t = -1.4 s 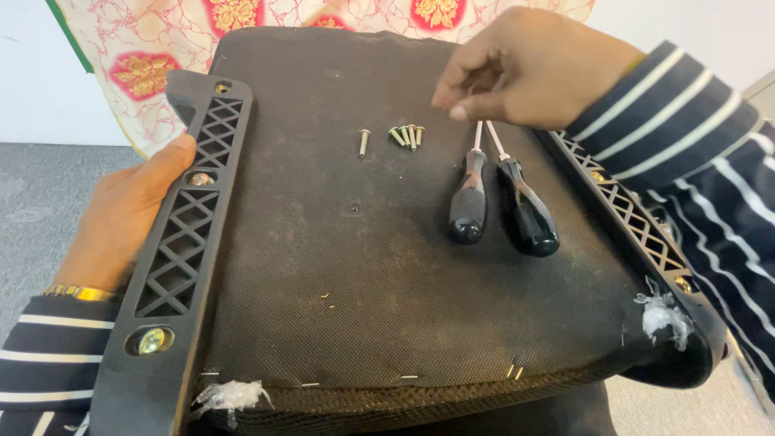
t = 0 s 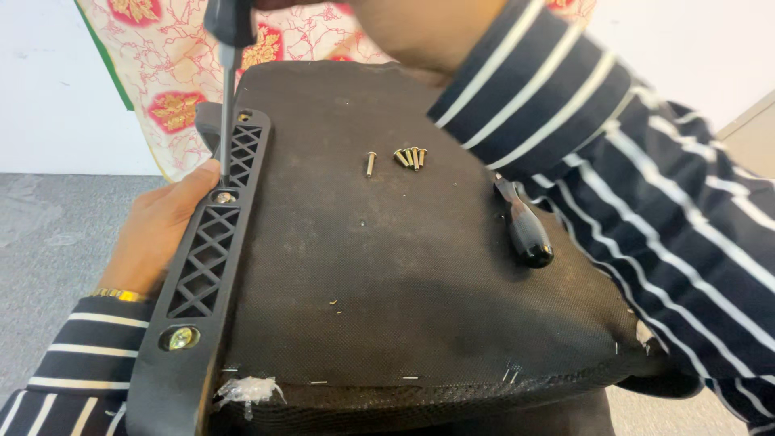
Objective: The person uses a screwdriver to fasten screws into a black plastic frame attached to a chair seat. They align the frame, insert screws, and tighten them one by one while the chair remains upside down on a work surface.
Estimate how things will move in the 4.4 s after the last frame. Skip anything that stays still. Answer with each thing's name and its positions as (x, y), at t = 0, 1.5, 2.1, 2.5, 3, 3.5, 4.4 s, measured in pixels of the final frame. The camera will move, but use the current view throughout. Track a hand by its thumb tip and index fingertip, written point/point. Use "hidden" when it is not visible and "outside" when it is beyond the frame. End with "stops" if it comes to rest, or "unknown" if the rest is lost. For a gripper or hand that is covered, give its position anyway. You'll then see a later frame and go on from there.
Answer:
black screwdriver with textured grip: (229, 48) (200, 48) (191, 39) (191, 38) (192, 36) (212, 38) (184, 45)
left hand: (218, 198)/(219, 171) (223, 209)/(226, 187) (218, 191)/(229, 197) (219, 193)/(231, 200) (214, 185)/(227, 202) (219, 187)/(237, 204) (225, 186)/(242, 202)
right hand: (291, 13)/(264, 2) outside (168, 21)/outside (166, 22)/outside (165, 14)/outside (183, 11)/outside outside

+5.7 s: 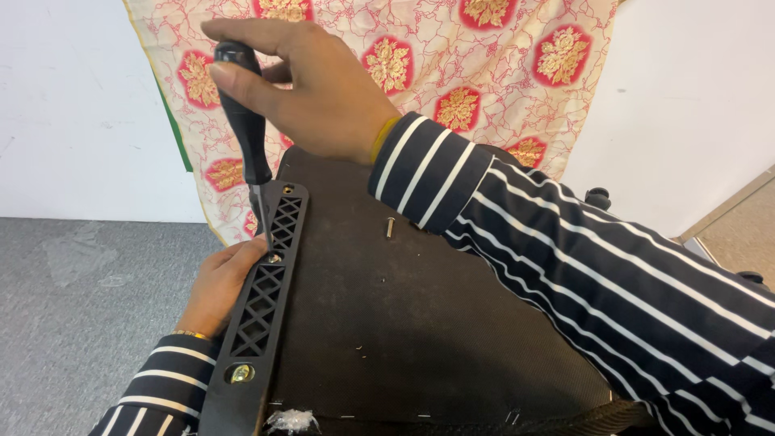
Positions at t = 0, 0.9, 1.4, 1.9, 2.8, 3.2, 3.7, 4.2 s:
black screwdriver with textured grip: (251, 143) (247, 143) (247, 147) (256, 148) (255, 147) (249, 155) (272, 153) (262, 156)
right hand: (213, 67)/(191, 25) (209, 81)/(200, 35) (208, 88)/(215, 70) (226, 112)/(215, 77) (211, 102)/(188, 68) (199, 124)/(221, 87) (227, 114)/(261, 94) (221, 133)/(225, 92)

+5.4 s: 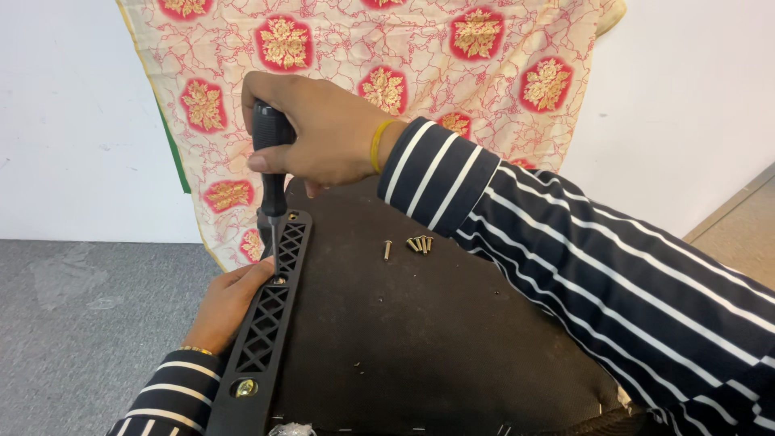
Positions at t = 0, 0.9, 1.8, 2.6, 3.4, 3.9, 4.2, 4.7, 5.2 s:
black screwdriver with textured grip: (274, 184) (268, 179) (273, 179) (287, 173) (387, 153) (386, 201) (395, 217) (420, 230) (448, 250)
left hand: (267, 265)/(278, 273) (265, 263)/(277, 277) (263, 267)/(276, 282) (250, 277)/(260, 295) (233, 298)/(242, 312) (230, 304)/(237, 317) (230, 301)/(236, 316) (216, 275)/(224, 289) (236, 228)/(244, 253)
right hand: (253, 166)/(257, 129) (233, 165)/(210, 127) (230, 164)/(240, 116) (217, 159)/(240, 121) (386, 143)/(398, 135) (403, 215)/(396, 201) (404, 225)/(383, 203) (400, 238)/(393, 236) (401, 243)/(388, 236)

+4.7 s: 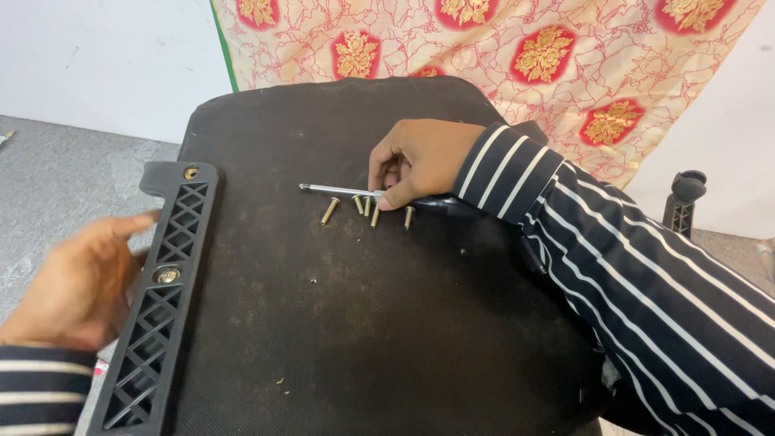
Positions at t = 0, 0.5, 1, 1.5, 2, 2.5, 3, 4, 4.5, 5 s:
black screwdriver with textured grip: (406, 200) (440, 235) (440, 235) (440, 235) (440, 235) (440, 235) (440, 235) (440, 235) (440, 235) (432, 145)
brass screw: (358, 205) (358, 205) (364, 228) (350, 195) (273, 110) (206, 163) (196, 166) (208, 172) stops
left hand: (147, 223)/(174, 235) (181, 164)/(196, 195) (201, 170)/(197, 187) (211, 188)/(184, 187) (213, 187)/(190, 190) (216, 186)/(192, 192) (208, 188)/(187, 188) (209, 192)/(189, 193) (210, 194)/(188, 193) (202, 195)/(184, 200)
right hand: (377, 206)/(375, 199) (372, 216)/(362, 201) (374, 235)/(373, 214) (360, 194)/(367, 183) (289, 103)/(297, 96) (209, 151)/(212, 146) (204, 162)/(209, 160) (234, 139)/(219, 133) (433, 235)/(436, 198) (452, 138)/(452, 128)

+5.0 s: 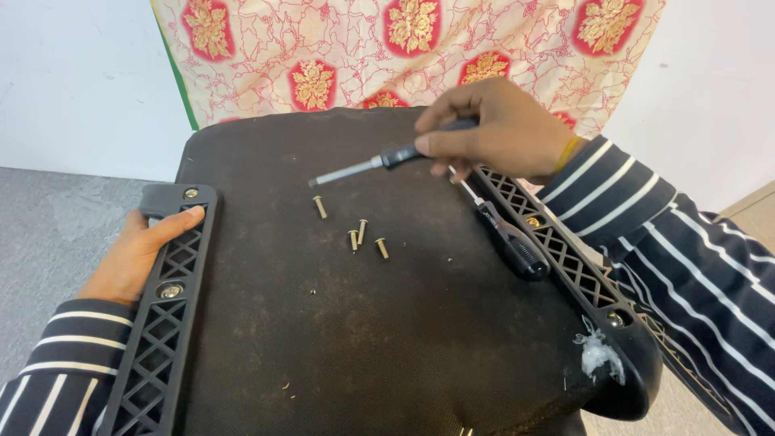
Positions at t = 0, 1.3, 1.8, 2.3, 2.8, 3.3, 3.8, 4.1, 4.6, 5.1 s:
black screwdriver with textured grip: (409, 153) (209, 77) (164, 72) (158, 79) (155, 75) (159, 73) (146, 82) (153, 73) (159, 80) (167, 83)
brass screw: (190, 193) (190, 193) (197, 187) (201, 188) (198, 190) (200, 188) (203, 188) (197, 188) (209, 186) (207, 184)
left hand: (189, 213)/(166, 220) (196, 210)/(168, 206) (198, 210)/(167, 202) (202, 211)/(165, 202) (199, 210)/(169, 204) (203, 208)/(172, 201) (208, 210)/(183, 202) (204, 211)/(189, 203) (212, 206)/(187, 199) (213, 204)/(197, 197)
right hand: (426, 146)/(426, 138) (202, 52)/outside (126, 15)/(154, 27) (88, 26)/(105, 10) (86, 26)/(115, 7) (88, 22)/(135, 17) (82, 49)/outside (145, 47)/(116, 4) (109, 39)/outside (95, 26)/(121, 2)

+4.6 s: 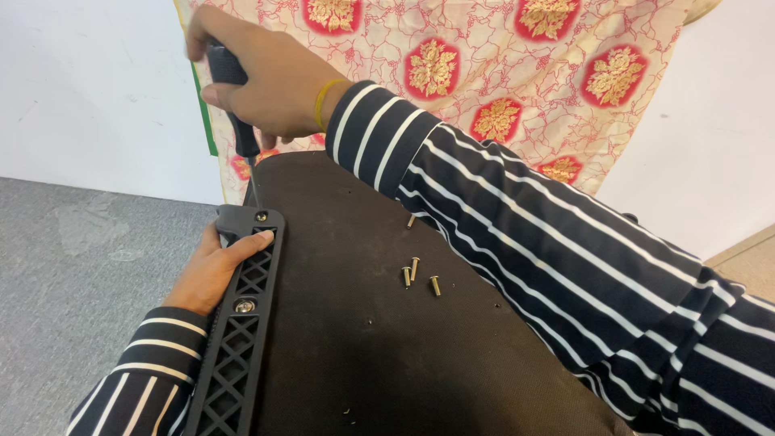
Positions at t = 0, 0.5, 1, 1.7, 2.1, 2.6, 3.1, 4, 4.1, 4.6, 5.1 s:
black screwdriver with textured grip: (241, 125) (252, 129) (251, 133) (265, 134) (249, 131) (264, 131) (266, 133) (251, 130) (250, 131) (270, 132) (251, 131)
right hand: (209, 91)/(211, 54) (203, 81)/(225, 62) (204, 103)/(225, 70) (246, 105)/(275, 77) (219, 110)/(225, 74) (243, 109)/(239, 77) (246, 110)/(260, 76) (224, 95)/(214, 70) (219, 96)/(224, 78) (261, 108)/(257, 74) (218, 106)/(251, 77)

